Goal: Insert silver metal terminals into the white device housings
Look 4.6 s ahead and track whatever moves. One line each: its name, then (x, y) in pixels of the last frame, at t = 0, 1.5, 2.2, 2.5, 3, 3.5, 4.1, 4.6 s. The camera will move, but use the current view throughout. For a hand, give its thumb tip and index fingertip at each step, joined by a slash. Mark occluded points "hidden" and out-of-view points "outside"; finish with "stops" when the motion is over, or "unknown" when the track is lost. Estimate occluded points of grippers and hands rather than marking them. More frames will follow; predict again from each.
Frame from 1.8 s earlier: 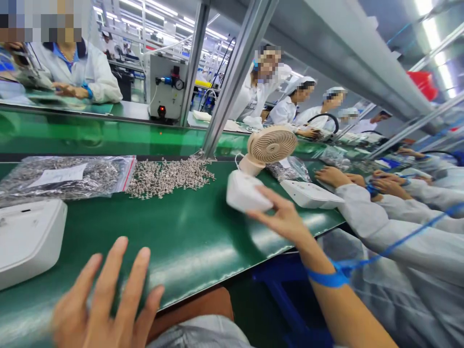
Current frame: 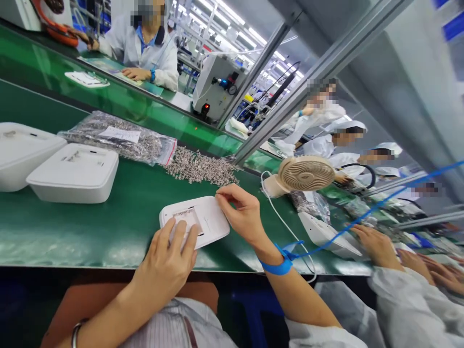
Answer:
white device housing: (194, 221) (181, 228) (178, 228) (179, 232) (179, 231) (178, 230) (179, 227) (181, 226)
left hand: (193, 246)/(196, 227) (206, 263)/(203, 236) (201, 253)/(199, 245) (201, 253)/(199, 254) (203, 255)/(204, 243) (211, 256)/(202, 240) (208, 257)/(207, 233) (211, 256)/(207, 232)
right hand: (219, 196)/(216, 200) (205, 231)/(203, 237) (200, 257)/(204, 250) (206, 267)/(206, 260) (205, 256)/(210, 257) (207, 226)/(205, 231) (207, 221)/(204, 226) (211, 222)/(204, 223)

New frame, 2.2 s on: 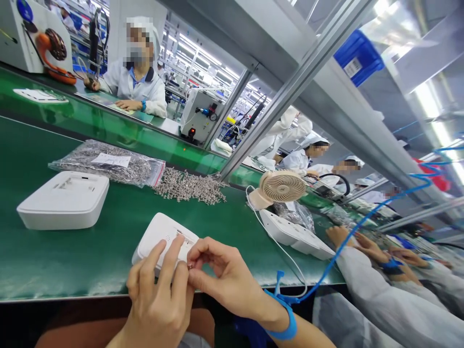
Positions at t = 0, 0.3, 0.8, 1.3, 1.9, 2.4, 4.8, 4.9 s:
left hand: (187, 270)/(186, 263) (187, 270)/(186, 271) (190, 272)/(191, 260) (200, 274)/(191, 259) (198, 277)/(196, 251) (201, 275)/(196, 250) unknown
right hand: (187, 273)/(190, 266) (192, 282)/(192, 276) (191, 272)/(196, 273) (196, 244)/(194, 249) (196, 239)/(193, 244) (199, 240)/(193, 241) (338, 241)/(342, 238) (324, 232)/(328, 230)

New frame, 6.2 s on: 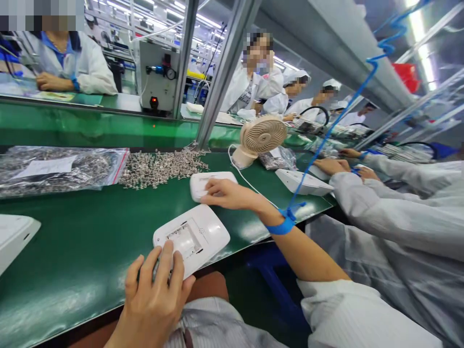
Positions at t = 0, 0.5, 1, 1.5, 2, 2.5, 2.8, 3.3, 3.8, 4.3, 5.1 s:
white device housing: (192, 239) (141, 249) (152, 253) (153, 232) (156, 232) (156, 233) (155, 232) (156, 233) (36, 258) (50, 257) (50, 257)
white device housing: (213, 186) (232, 181) (232, 181) (232, 181) (232, 181) (232, 181) (232, 181) (232, 181) (234, 182) (185, 232) (157, 221)
left hand: (186, 272)/(181, 253) (163, 280)/(141, 269) (165, 287)/(164, 256) (183, 240)/(167, 225) (188, 241)/(172, 225) (190, 236)/(174, 221) (191, 236)/(174, 219) (189, 237)/(174, 221) (101, 235)/(83, 232) (189, 265)/(178, 245) (190, 235)/(177, 208)
right hand: (201, 202)/(208, 206) (187, 186)/(182, 188) (189, 178)/(188, 181) (174, 205)/(173, 211) (171, 210)/(170, 215) (175, 211)/(170, 216) (177, 217)/(167, 219) (173, 211)/(173, 218) (227, 192)/(232, 179) (208, 216)/(199, 203) (189, 181)/(187, 183)

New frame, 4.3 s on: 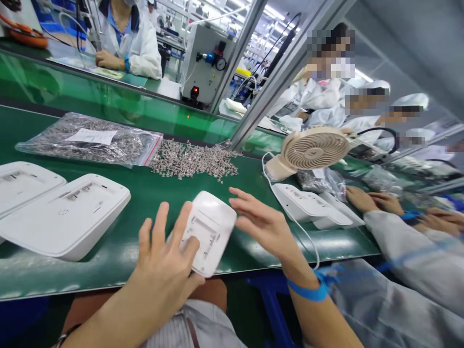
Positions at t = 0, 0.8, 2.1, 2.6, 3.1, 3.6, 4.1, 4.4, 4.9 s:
white device housing: (205, 232) (183, 212) (181, 216) (175, 216) (175, 215) (177, 215) stops
left hand: (199, 264)/(192, 241) (206, 235)/(200, 204) (211, 237)/(198, 220) (210, 240)/(202, 223) (211, 239)/(202, 222) (212, 239)/(204, 219) stops
right hand: (231, 222)/(224, 205) (214, 179)/(211, 179) (203, 207)/(202, 211) (202, 206)/(202, 210) (204, 206)/(200, 212) (204, 207)/(201, 213) (203, 203)/(202, 213) (205, 203)/(202, 209) (209, 213)/(197, 212)

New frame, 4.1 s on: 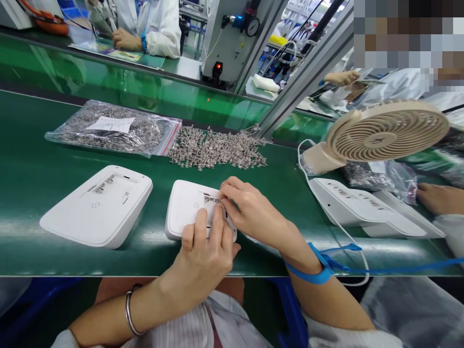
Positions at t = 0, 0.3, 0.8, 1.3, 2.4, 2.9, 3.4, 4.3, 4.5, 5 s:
white device housing: (199, 211) (199, 211) (198, 211) (197, 209) (31, 193) stops
white device housing: (344, 202) (344, 202) (344, 202) (344, 202) (344, 202) (367, 207) (203, 227) (217, 231) (220, 229) (202, 207)
right hand: (224, 198)/(223, 209) (227, 197)/(223, 204) (232, 209)/(218, 207) (229, 207)/(219, 210) (293, 186)/(309, 180) (341, 201)/(371, 206) (218, 250)/(227, 206) (252, 165)/(253, 168) (257, 165)/(258, 167) (249, 171)/(243, 168)

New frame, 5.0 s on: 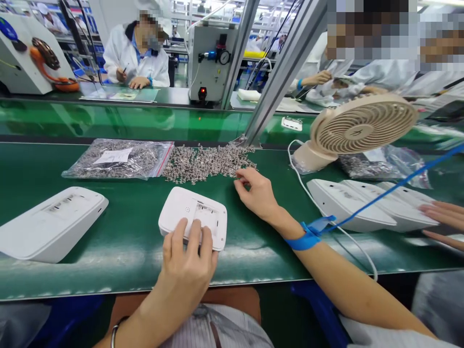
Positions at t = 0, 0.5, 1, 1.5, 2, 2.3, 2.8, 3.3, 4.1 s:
white device housing: (193, 218) (195, 223) (195, 222) (196, 220) (195, 221) (166, 227) (44, 230) (51, 223) (51, 223)
white device housing: (347, 205) (347, 205) (347, 205) (347, 205) (347, 205) (347, 205) (339, 203) (225, 232) (194, 239)
left hand: (211, 247)/(208, 228) (222, 239)/(212, 227) (221, 244)/(218, 220) (220, 242)/(215, 219) (220, 239)/(214, 218) (185, 238)/(186, 220) (97, 211)/(95, 206) (206, 255)/(202, 225) (206, 261)/(193, 250)
right hand: (238, 179)/(232, 177) (218, 200)/(217, 205) (214, 204)/(212, 211) (219, 208)/(210, 211) (216, 204)/(215, 206) (249, 189)/(253, 183) (318, 206)/(341, 199) (245, 250)/(243, 221) (234, 177)/(233, 179)

